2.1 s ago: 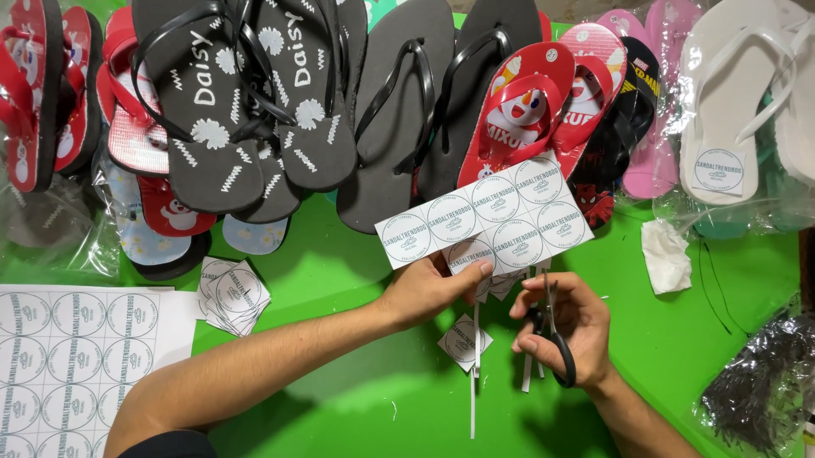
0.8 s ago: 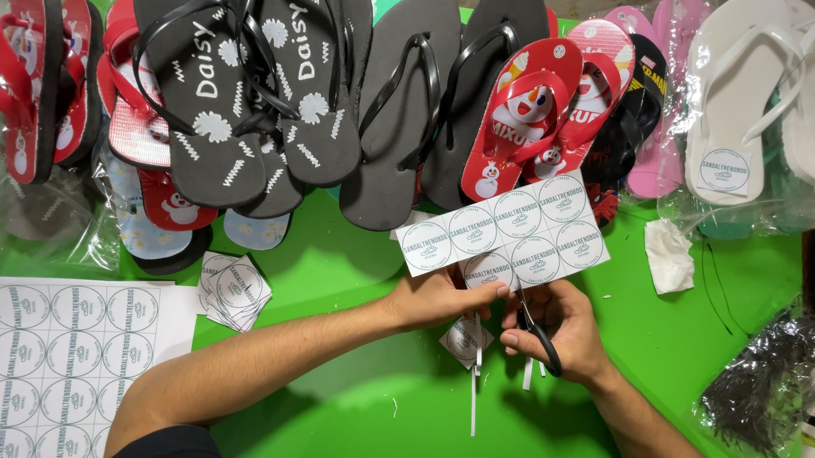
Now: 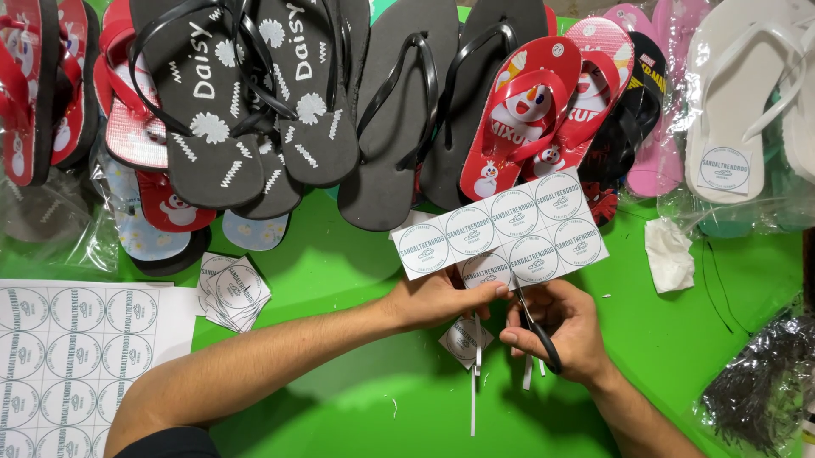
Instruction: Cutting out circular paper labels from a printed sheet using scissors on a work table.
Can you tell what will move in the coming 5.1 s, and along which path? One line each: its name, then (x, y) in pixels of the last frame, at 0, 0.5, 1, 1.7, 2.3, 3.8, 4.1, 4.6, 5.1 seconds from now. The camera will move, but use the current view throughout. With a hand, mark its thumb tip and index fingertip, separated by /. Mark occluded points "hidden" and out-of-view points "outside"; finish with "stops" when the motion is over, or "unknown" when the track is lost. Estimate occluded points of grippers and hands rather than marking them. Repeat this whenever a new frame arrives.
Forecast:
left hand: (505, 287)/(502, 285) (504, 287)/(503, 286) (501, 281)/(503, 278) (502, 281)/(503, 284) (504, 286)/(505, 287) (506, 289)/(505, 291) (507, 288)/(504, 291) (495, 271)/(505, 276) (492, 257)/(485, 288)

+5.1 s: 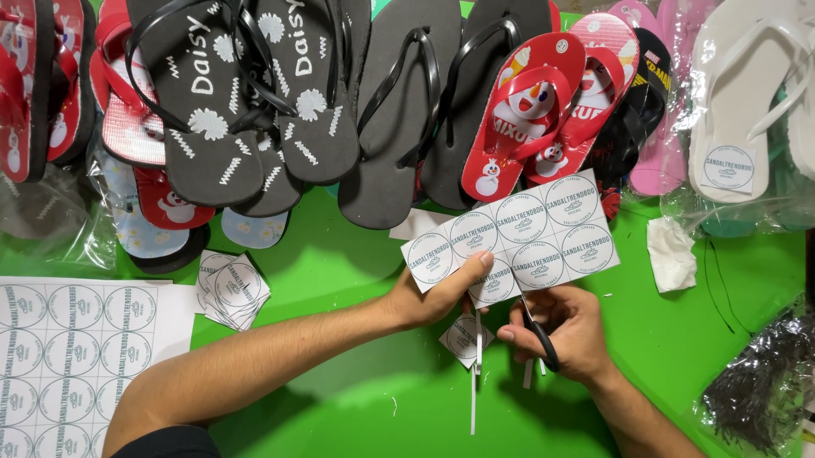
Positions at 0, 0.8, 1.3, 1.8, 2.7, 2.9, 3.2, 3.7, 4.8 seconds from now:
strip of printed circular labels: (509, 237) (514, 245) (512, 245) (512, 244) (514, 250) stops
left hand: (493, 256)/(486, 287) (495, 261)/(476, 295) (492, 259)/(504, 257) (494, 263)/(477, 294) (496, 267)/(476, 300) (495, 265)/(476, 291) (493, 264)/(497, 281) (497, 270)/(481, 296) (498, 271)/(482, 302)
right hand: (499, 333)/(513, 303) (498, 333)/(528, 323) (495, 334)/(528, 327) (498, 336)/(524, 321) (496, 330)/(520, 328) (495, 330)/(522, 331) (495, 331)/(523, 332) (497, 336)/(521, 336) (495, 335)/(522, 339)

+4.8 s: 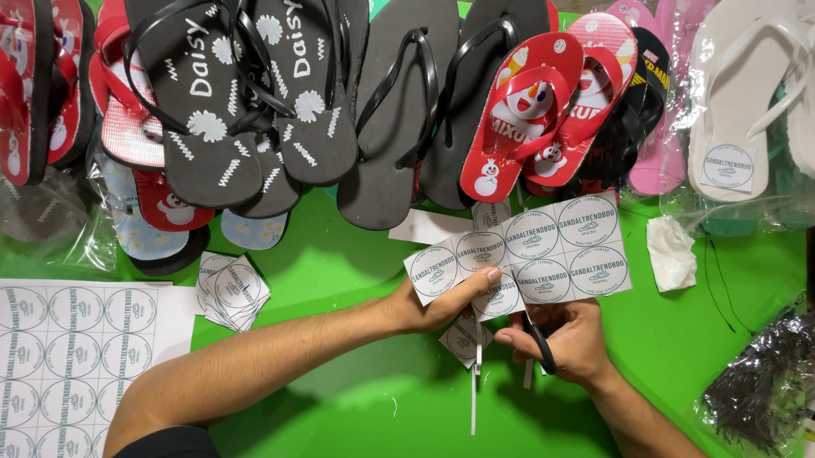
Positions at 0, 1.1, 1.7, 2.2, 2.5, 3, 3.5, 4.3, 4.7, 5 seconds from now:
black-handled scissors: (532, 328) (533, 333) (532, 334) (529, 329) (529, 332) (556, 315) (580, 304) (553, 322) (531, 332) (531, 327)
strip of printed circular labels: (516, 253) (515, 255) (516, 257) (515, 255) (501, 239) (487, 229) (492, 235) (476, 250) (459, 255) (454, 247)
left hand: (498, 270)/(482, 302) (498, 272)/(480, 301) (500, 272)/(479, 303) (497, 270)/(504, 288) (484, 265)/(499, 241) (482, 255)/(501, 242) (499, 262)/(505, 248) (495, 294)/(505, 240) (492, 277)/(505, 248) (485, 258)/(474, 285)
right hand: (495, 334)/(523, 339) (499, 338)/(515, 322) (496, 337)/(517, 330) (495, 337)/(519, 340) (498, 350)/(518, 308) (522, 320)/(541, 281) (550, 304)/(582, 247) (518, 327)/(528, 269) (498, 344)/(507, 285) (499, 341)/(503, 296)

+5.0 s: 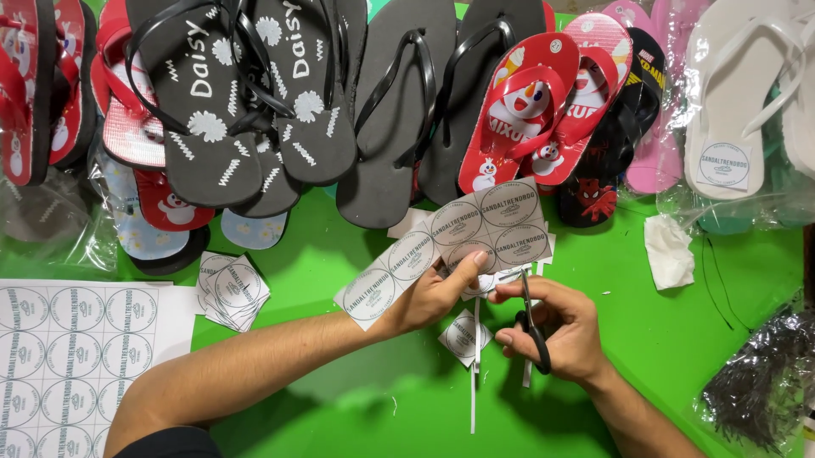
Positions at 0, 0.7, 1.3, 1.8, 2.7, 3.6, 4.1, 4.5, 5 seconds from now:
strip of printed circular labels: (452, 244) (453, 240) (458, 248) (458, 248) (458, 251) (459, 249) (462, 253) (464, 258) (465, 261)
left hand: (483, 255)/(473, 282) (494, 275)/(500, 278) (501, 283)/(502, 287) (500, 282)/(506, 282) (502, 284)/(498, 298) (490, 265)/(507, 272) (492, 268)/(510, 272) (494, 273)/(504, 287) (498, 275)/(505, 287)

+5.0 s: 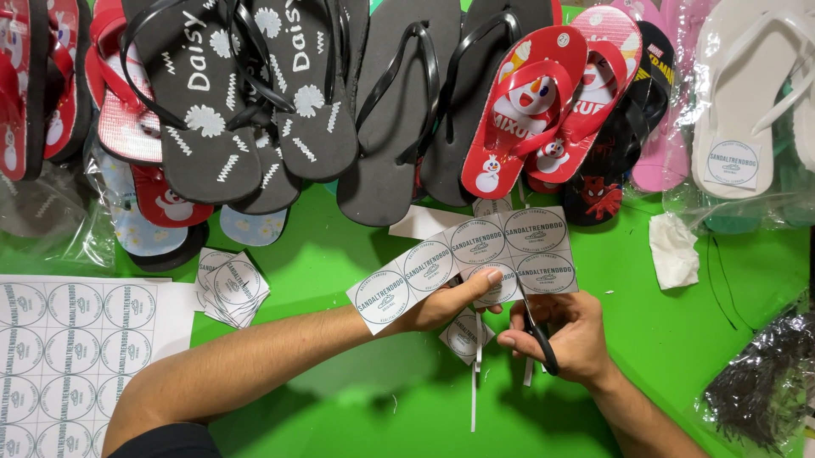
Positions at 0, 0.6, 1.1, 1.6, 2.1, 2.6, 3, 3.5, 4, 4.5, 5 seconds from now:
left hand: (501, 274)/(508, 286) (499, 274)/(505, 286) (501, 279)/(502, 299) (502, 278)/(505, 294) (502, 279)/(502, 298) (502, 279)/(509, 301) (501, 281)/(503, 303) (504, 288)/(517, 287) (504, 288)/(504, 303) (505, 288)/(499, 312) (506, 288)/(505, 303)
right hand: (500, 339)/(510, 303) (496, 341)/(517, 317) (500, 344)/(509, 302) (497, 340)/(516, 317) (495, 341)/(518, 324) (497, 339)/(513, 316) (498, 340)/(510, 309) (502, 342)/(513, 306) (500, 343)/(513, 313) stops

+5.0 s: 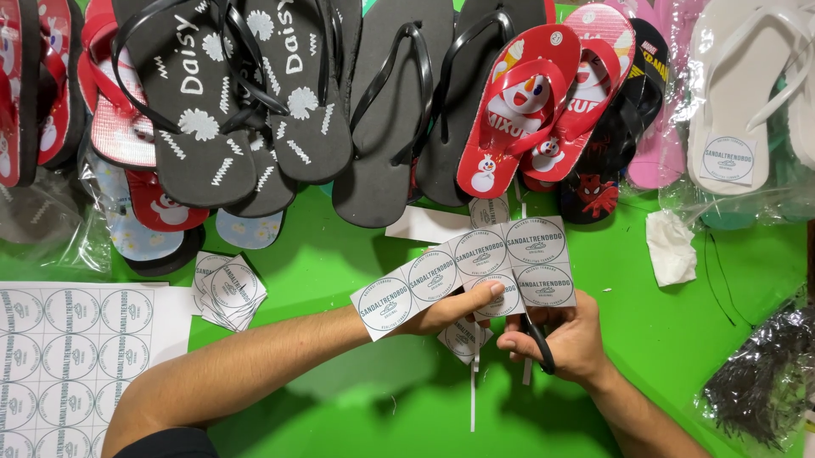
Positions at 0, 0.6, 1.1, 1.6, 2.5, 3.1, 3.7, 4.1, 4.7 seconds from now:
black-handled scissors: (531, 331) (531, 331) (531, 332) (551, 340) (569, 347) (544, 336) (544, 347) stops
strip of printed circular labels: (469, 268) (468, 268) (468, 267) (477, 273) (482, 298) (494, 267) (504, 283) (505, 289) (501, 290)
left hand: (502, 288)/(501, 303) (501, 288)/(503, 302) (503, 288)/(516, 282) (484, 339)/(465, 320) (477, 292)/(469, 285) (486, 273)/(486, 246) (494, 286)/(496, 265) (496, 291)/(489, 276) (495, 290)/(495, 261)
right hand: (499, 343)/(511, 316) (495, 342)/(509, 317) (496, 344)/(514, 326) (522, 353)/(525, 346) (544, 361)/(506, 276) (504, 353)/(514, 282) (504, 355)/(508, 290) (503, 351)/(508, 294) (501, 349)/(510, 298)

